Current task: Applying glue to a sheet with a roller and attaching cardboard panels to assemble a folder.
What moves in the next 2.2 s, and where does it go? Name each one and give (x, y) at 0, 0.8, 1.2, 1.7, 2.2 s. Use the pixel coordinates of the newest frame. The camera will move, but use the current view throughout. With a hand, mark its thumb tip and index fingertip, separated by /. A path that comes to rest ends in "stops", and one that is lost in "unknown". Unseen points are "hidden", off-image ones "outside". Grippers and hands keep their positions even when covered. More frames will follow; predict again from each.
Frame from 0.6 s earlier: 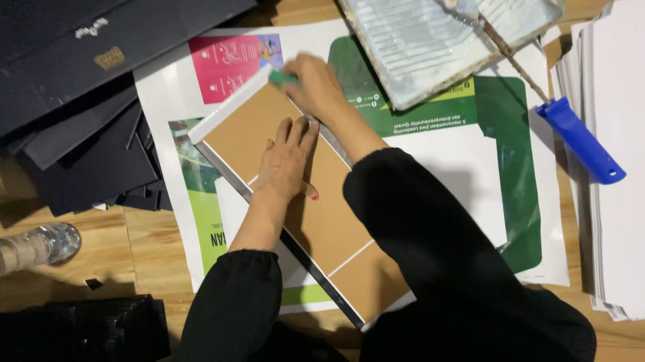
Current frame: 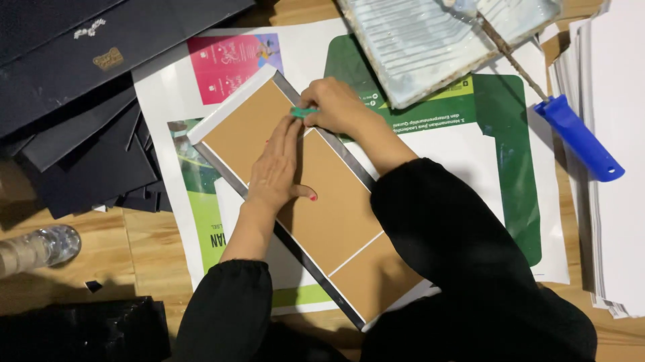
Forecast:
folder cover with brown cardboard panels: (312, 198) (318, 196) (333, 227) (320, 225) (320, 235)
small green scraper: (303, 112) (500, 198) (525, 210) stops
left hand: (316, 200)/(298, 120) (339, 224)/(381, 184) (349, 226)/(362, 181) (321, 193)/(303, 159) (370, 230)/(439, 184)
right hand: (306, 113)/(301, 98) (489, 204)/(507, 195) (476, 262)/(452, 240) (420, 237)/(431, 222) (422, 239)/(439, 210)

